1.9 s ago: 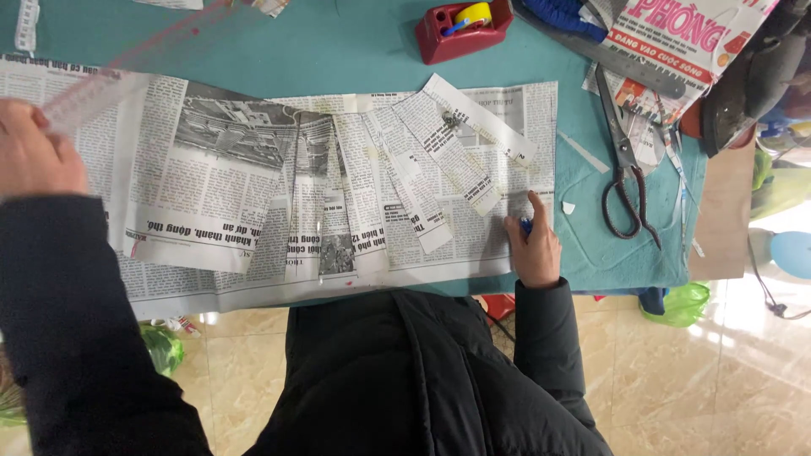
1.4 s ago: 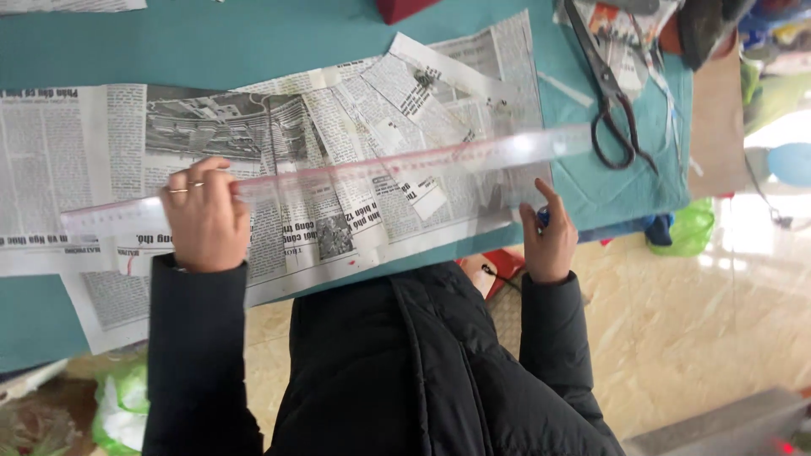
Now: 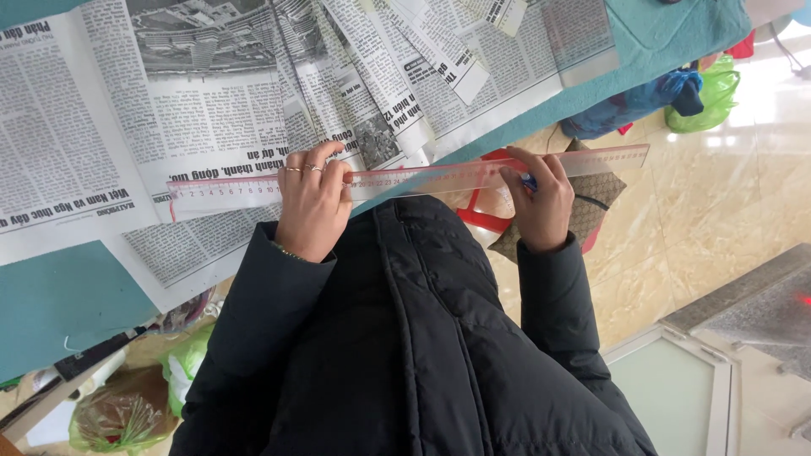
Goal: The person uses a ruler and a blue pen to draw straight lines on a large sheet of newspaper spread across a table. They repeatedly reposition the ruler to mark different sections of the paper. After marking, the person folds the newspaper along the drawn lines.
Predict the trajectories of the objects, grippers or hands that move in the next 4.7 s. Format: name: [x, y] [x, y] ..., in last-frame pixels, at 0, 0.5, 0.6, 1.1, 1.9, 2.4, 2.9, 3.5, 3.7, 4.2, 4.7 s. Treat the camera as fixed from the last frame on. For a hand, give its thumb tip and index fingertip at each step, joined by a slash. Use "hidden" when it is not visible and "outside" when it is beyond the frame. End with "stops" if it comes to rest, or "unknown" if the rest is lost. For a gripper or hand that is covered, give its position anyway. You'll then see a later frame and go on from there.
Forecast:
clear ruler with red markings: [408, 181] [386, 184] [389, 178] [444, 140] [520, 65] [560, 29] [559, 24] [569, 12] [546, 31] [338, 1] [70, 131]
blue pen: [528, 182] [531, 192] [534, 188] [589, 168] [646, 141] [660, 78] [650, 68] [659, 70] [668, 84] [624, 118] [597, 24]
left hand: [340, 189]/[343, 175] [333, 180]/[341, 174] [335, 176]/[344, 169] [403, 133]/[420, 121] [462, 58]/outside outside outside [528, 7]/outside outside [370, 26]/[346, 25] [56, 176]/[114, 179]
right hand: [500, 169]/[509, 150] [499, 179]/[508, 176] [505, 176]/[513, 175] [559, 147]/[565, 150] [604, 108]/[616, 120] [629, 63]/[646, 78] [605, 74]/[632, 57] [605, 75]/[631, 54] [605, 90]/[629, 63] [595, 96]/[589, 100] [649, 11]/[599, 15]

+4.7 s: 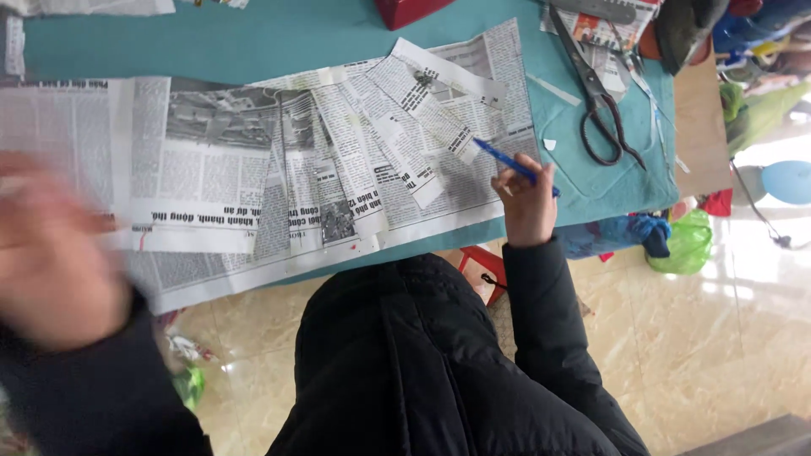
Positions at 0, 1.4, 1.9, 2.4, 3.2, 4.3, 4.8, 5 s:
clear ruler with red markings: [57, 158] [395, 253] stops
blue pen: [514, 166] [548, 165] [547, 164] [548, 163] [546, 114] [549, 110] [543, 113] [539, 116]
left hand: [27, 187]/[78, 198] [436, 206]/[439, 179] stops
right hand: [552, 166]/[517, 160] [550, 154]/[537, 157] [548, 155]/[536, 155] [549, 153]/[535, 152] [518, 116]/[522, 115] [523, 108]/[526, 112] [518, 112]/[522, 116] [514, 115]/[518, 117]

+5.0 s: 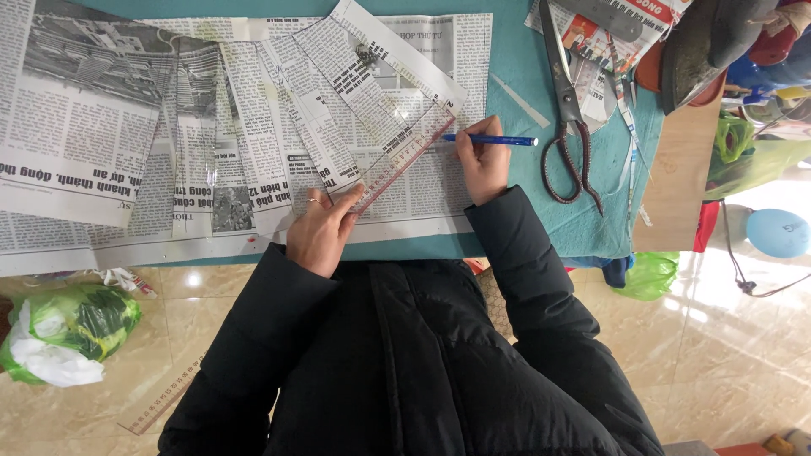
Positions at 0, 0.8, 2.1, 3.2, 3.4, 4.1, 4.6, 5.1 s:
clear ruler with red markings: [289, 269] [289, 269] [182, 77] [318, 25] [322, 25] [326, 28] [339, 44] [331, 36]
blue pen: [489, 139] [483, 137] [485, 200] [467, 200] [467, 199] [470, 197] [528, 159] [392, 24]
left hand: [354, 220]/[362, 189] [354, 218]/[360, 188] outside [370, 84]/[318, 20] [374, 90]/[319, 21] [385, 100]/[319, 21] [385, 100]/[320, 21] [387, 94]/[323, 23]
right hand: [461, 131]/[466, 135] [459, 129]/[465, 133] [465, 189]/[467, 182] [453, 188]/[459, 189] [454, 186]/[459, 187] [460, 182]/[461, 185] [510, 139]/[491, 134] [382, 20]/[371, 12]

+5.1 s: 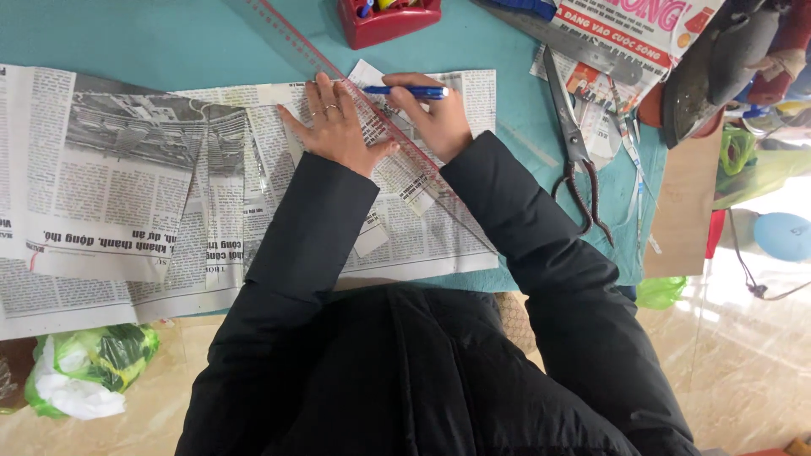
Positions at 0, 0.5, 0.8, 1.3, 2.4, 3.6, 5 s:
clear ruler with red markings: [345, 94] [346, 96] [347, 96] [350, 95] [323, 84] hidden [264, 301]
blue pen: [405, 91] [398, 95] [462, 165] [505, 193] [484, 230] [427, 301] [438, 263]
left hand: [399, 143]/[337, 82] [400, 140]/[338, 85] [401, 144]/[338, 83] [399, 147]/[336, 84] [373, 149]/[331, 88] unknown
right hand: [396, 90]/[385, 80] [385, 92]/[376, 90] [447, 164]/[440, 161] [490, 191]/[488, 191] [456, 235]/[476, 217] [434, 293]/[412, 276] [416, 248]/[421, 249]

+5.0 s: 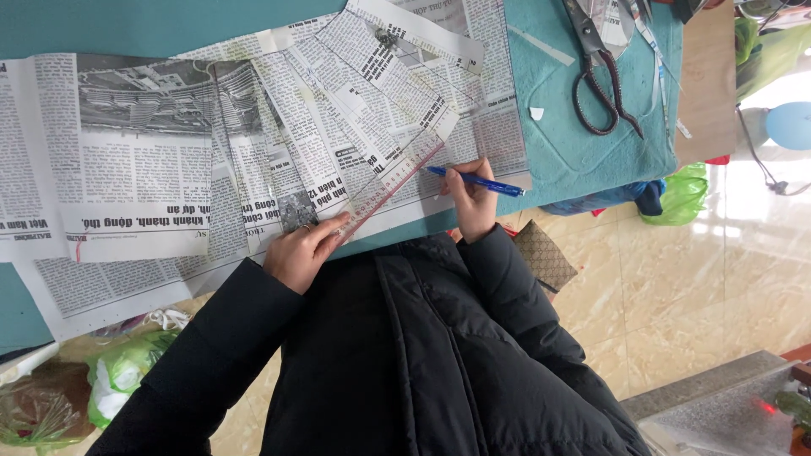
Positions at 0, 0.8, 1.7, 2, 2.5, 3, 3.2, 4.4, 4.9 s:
clear ruler with red markings: [310, 253] [311, 253] [311, 252] [312, 251] [301, 242] [226, 64] [289, 67] [312, 61] [323, 63]
blue pen: [474, 180] [486, 174] [472, 175] [470, 177] [499, 188] [453, 217] [452, 214] [470, 228] [473, 227]
left hand: [340, 238]/[347, 220] [339, 239]/[347, 218] [340, 238]/[346, 218] [342, 240]/[348, 219] [329, 229]/[328, 223] outside [235, 31]/[251, 43] [347, 97]/[309, 42] [354, 106]/[307, 39]
right hand: [449, 170]/[454, 170] [461, 163]/[463, 167] [452, 162]/[454, 168] [450, 162]/[455, 169] [481, 168]/[482, 168] [413, 226]/[442, 211] [421, 210]/[446, 209] [449, 215]/[461, 222] [453, 215]/[462, 219]

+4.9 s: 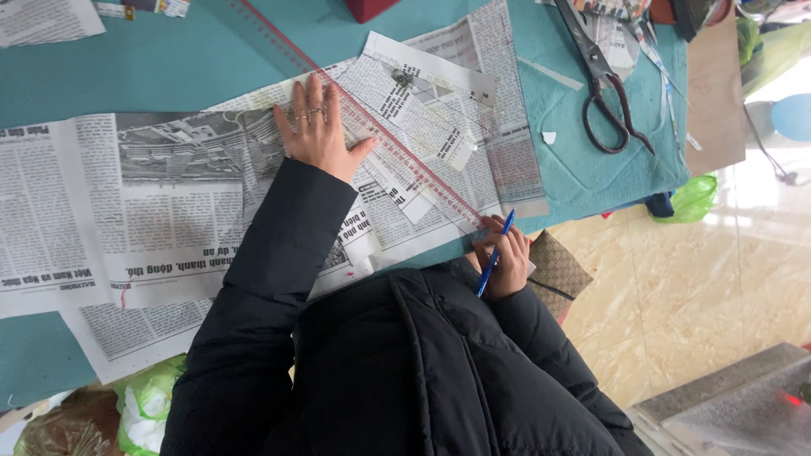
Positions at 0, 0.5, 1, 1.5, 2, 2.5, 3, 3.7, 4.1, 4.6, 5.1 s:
clear ruler with red markings: [345, 108] [344, 109] [341, 103] [338, 98] [337, 101] [344, 105] [351, 110] [352, 114] [341, 109] [231, 196] outside
blue pen: [495, 253] [494, 254] [507, 210] [377, 82] [381, 99] [475, 191] [487, 203] [481, 199] [487, 213] [441, 274] [387, 316]
left hand: [375, 143]/[329, 86] [377, 146]/[329, 86] [382, 146]/[329, 85] [384, 145]/[328, 84] [384, 145]/[329, 84] [395, 149]/[328, 82] [395, 149]/[328, 82] [396, 151]/[329, 84] [390, 149]/[332, 108] [245, 194]/[197, 192] [65, 258]/[52, 254]
right hand: [475, 242]/[484, 246] [474, 240]/[484, 245] [479, 193]/[478, 194] [368, 85]/[361, 76] [371, 99]/[366, 95] [466, 193]/[460, 185] [482, 205]/[477, 198] [476, 202]/[479, 202] [455, 228]/[478, 202] [424, 273]/[424, 266] [367, 303]/[367, 292]

